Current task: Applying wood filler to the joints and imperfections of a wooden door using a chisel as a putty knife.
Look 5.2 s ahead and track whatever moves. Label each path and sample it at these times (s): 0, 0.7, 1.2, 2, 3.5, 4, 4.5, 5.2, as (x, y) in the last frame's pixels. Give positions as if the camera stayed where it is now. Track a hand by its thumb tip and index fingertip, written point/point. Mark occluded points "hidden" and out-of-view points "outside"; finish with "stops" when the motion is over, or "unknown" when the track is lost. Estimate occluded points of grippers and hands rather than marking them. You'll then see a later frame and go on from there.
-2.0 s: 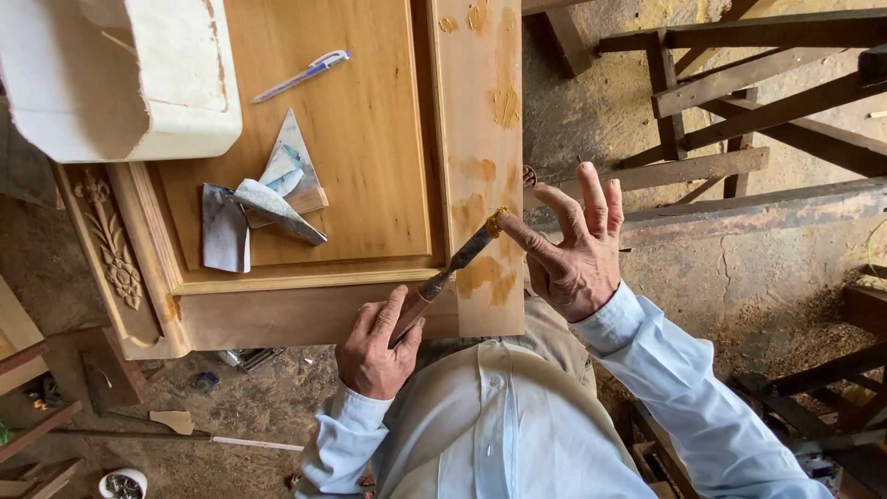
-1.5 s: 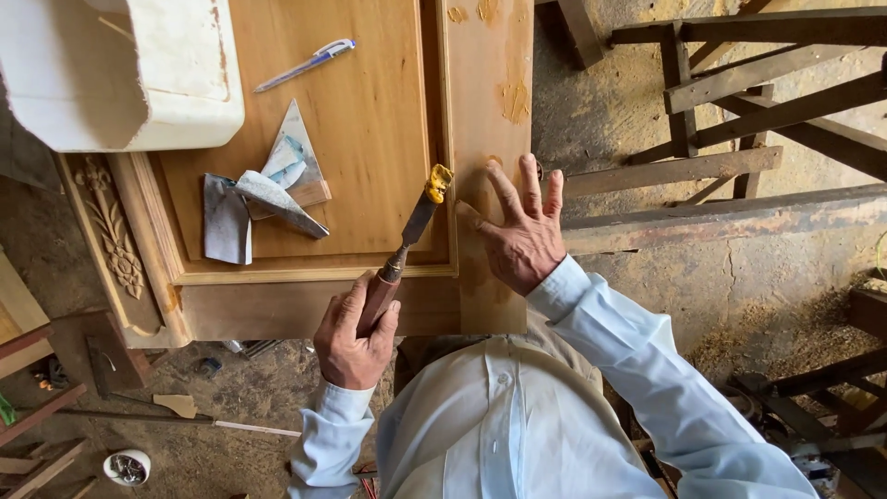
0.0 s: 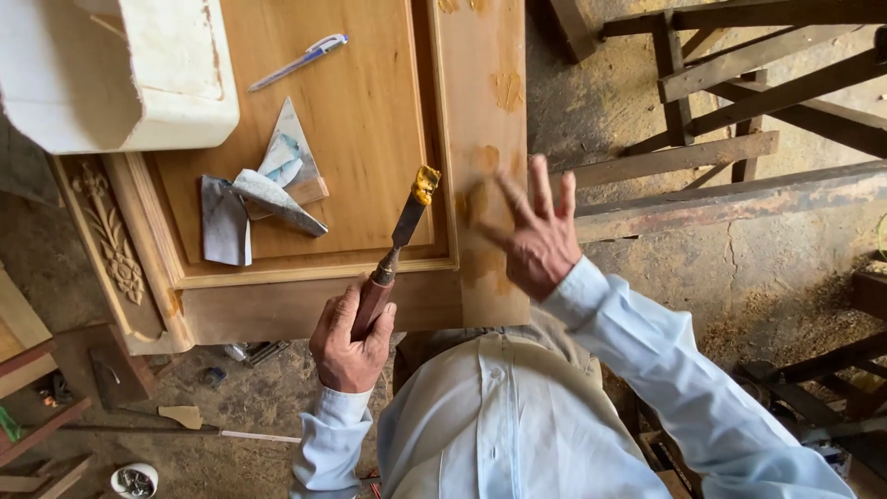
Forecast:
wooden-handled chisel: (391, 259) (386, 260) (387, 258) (384, 256) (404, 283) (432, 290) (440, 293) (447, 298)
left hand: (388, 302)/(364, 278) (386, 304)/(359, 282) (387, 302)/(356, 277) (383, 302)/(355, 279) (395, 323)/(374, 299) (410, 328)/(397, 303) (413, 330)/(406, 304) (421, 337)/(413, 310)
right hand: (517, 236)/(474, 229) (499, 198)/(455, 163) (505, 183)/(455, 129) (490, 210)/(457, 168) (519, 311)/(478, 288) (552, 281)/(519, 248) (544, 259)/(503, 242) (549, 258)/(512, 245)

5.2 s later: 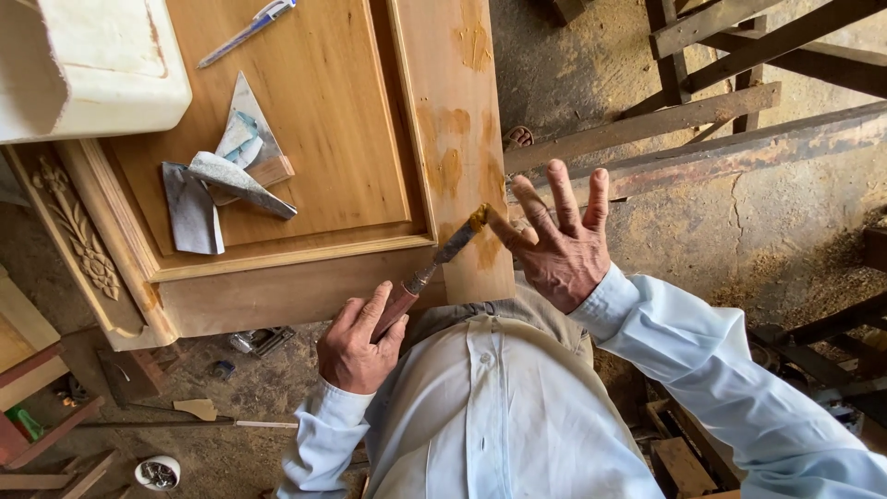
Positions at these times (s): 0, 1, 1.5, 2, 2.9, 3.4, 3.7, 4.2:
wooden-handled chisel: (424, 273) (397, 251) (392, 251) (385, 268) (426, 258) (423, 253) (425, 255) (408, 278)
left hand: (401, 315)/(389, 287) (379, 296)/(362, 267) (377, 299)/(357, 271) (372, 317)/(349, 292) (410, 303)/(387, 282) (419, 304)/(389, 284) (421, 305)/(393, 288) (406, 322)/(377, 303)
right hand: (527, 224)/(486, 212) (542, 199)/(482, 163) (536, 230)/(492, 182) (525, 189)/(479, 117) (519, 162)/(511, 187) (522, 141)/(478, 122) (527, 140)/(472, 118) (529, 214)/(498, 206)

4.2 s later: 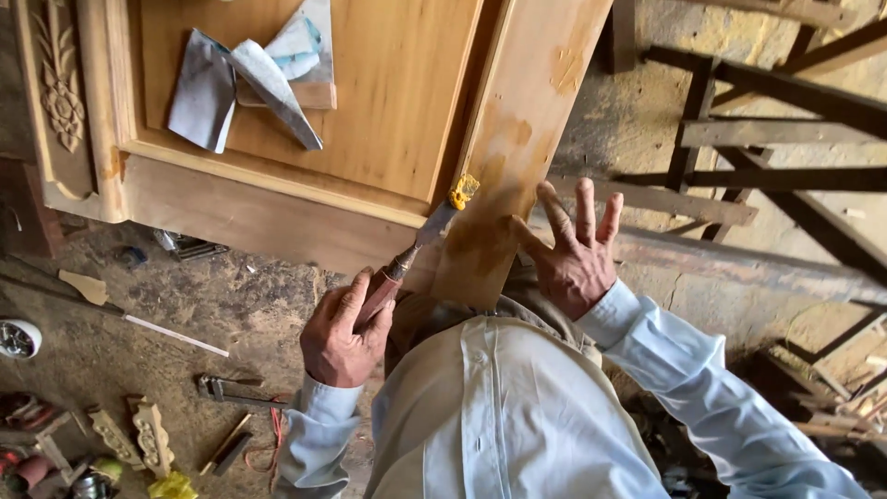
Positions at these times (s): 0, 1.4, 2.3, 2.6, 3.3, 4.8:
wooden-handled chisel: (406, 258) (346, 280) (359, 275) (363, 284) (353, 277) (347, 278)
left hand: (387, 299)/(368, 271) (311, 309)/(303, 281) (320, 302)/(316, 274) (324, 308)/(320, 281) (315, 305)/(311, 276) (312, 300)/(305, 271)
right hand: (538, 243)/(514, 225) (499, 277)/(491, 231) (459, 287)/(444, 254) (466, 292)/(440, 259) (476, 291)/(449, 264) (456, 284)/(483, 247)

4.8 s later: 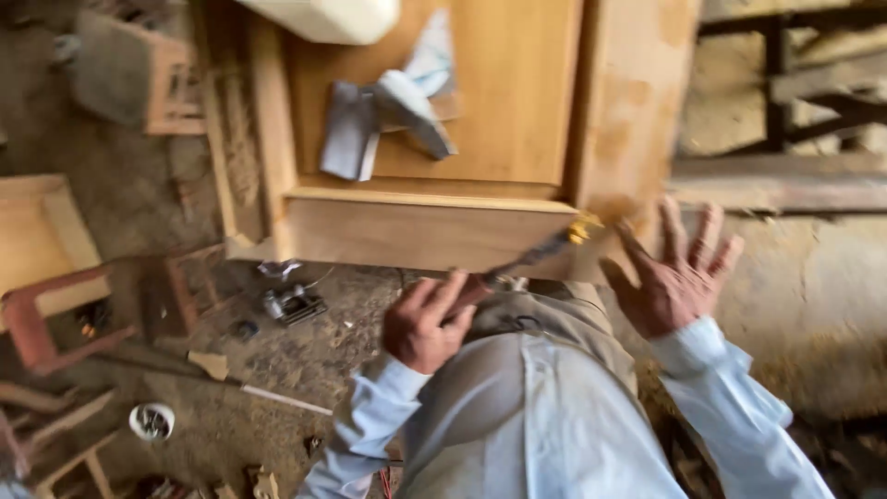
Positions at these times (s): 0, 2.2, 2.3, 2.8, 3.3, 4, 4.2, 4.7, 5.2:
wooden-handled chisel: (499, 273) (470, 229) (471, 217) (461, 204) (453, 204) (451, 206) (451, 207) (455, 207) (472, 200)
left hand: (465, 302)/(461, 270) (457, 246)/(436, 231) (458, 235)/(433, 211) (450, 225)/(427, 200) (447, 231)/(426, 204) (452, 231)/(428, 205) stops
right hand: (602, 267)/(621, 226) (638, 161)/(681, 118) (634, 165)/(681, 112) (627, 208)/(649, 170) (597, 243)/(615, 200) (615, 140)/(634, 107) (616, 143)/(647, 82) (605, 125)/(613, 76) (625, 159)/(630, 120)

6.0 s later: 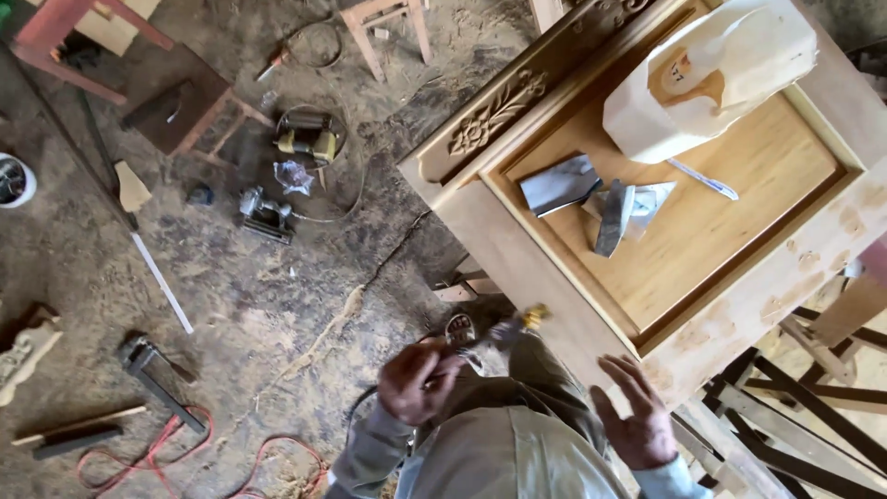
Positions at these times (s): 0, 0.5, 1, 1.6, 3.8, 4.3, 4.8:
wooden-handled chisel: (468, 349) (393, 400) (421, 403) (449, 358) (474, 157) (500, 207) (587, 261)
cut-open white plastic container: (710, 80) (710, 80) (710, 80) (710, 80) (768, 134) (786, 122) (786, 122)
left hand: (454, 362)/(431, 355) (411, 422)/(382, 412) (438, 428)/(419, 411) (464, 390)/(440, 368) (482, 192)/(476, 181) (499, 231)/(496, 199) (567, 270)/(575, 236)
right hand: (595, 392)/(600, 362) (555, 357)/(554, 325) (468, 333)/(453, 287) (632, 147)/(713, 97) (726, 41)/(762, 13) (860, 262)/(861, 232) (699, 303)/(715, 288)

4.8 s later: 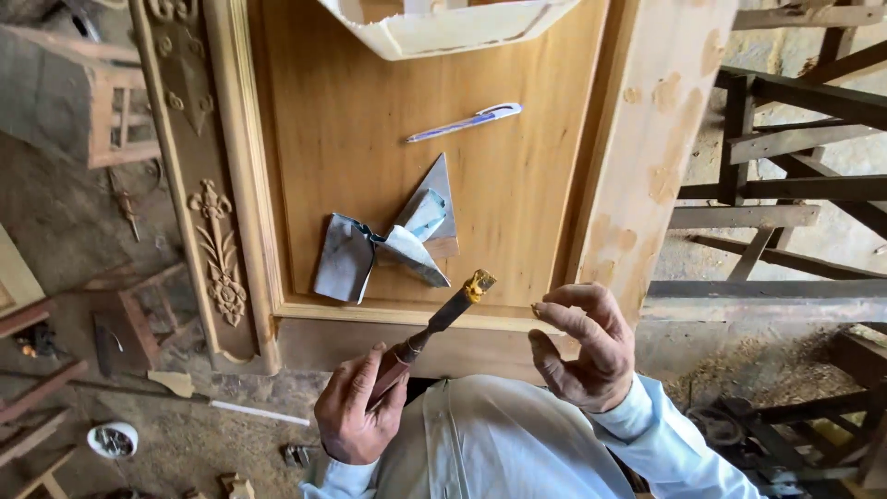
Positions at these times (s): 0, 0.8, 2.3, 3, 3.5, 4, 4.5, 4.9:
wooden-handled chisel: (417, 342) outside (768, 454) (813, 388) (808, 320) (797, 316) (804, 319) (797, 314)
left hand: (407, 369)/(378, 346) outside (618, 397)/(607, 317) (546, 301)/(541, 249) (553, 306)/(565, 257) (574, 297)/(593, 260) (549, 295)/(558, 247) (548, 260)/(537, 207)
right hand: (536, 331)/(539, 307) outside/(519, 457) (784, 454)/(689, 424) (819, 390)/(757, 341) (823, 324)/(758, 282) (812, 322)/(747, 283) (817, 317)/(753, 279) (810, 314)/(746, 277)

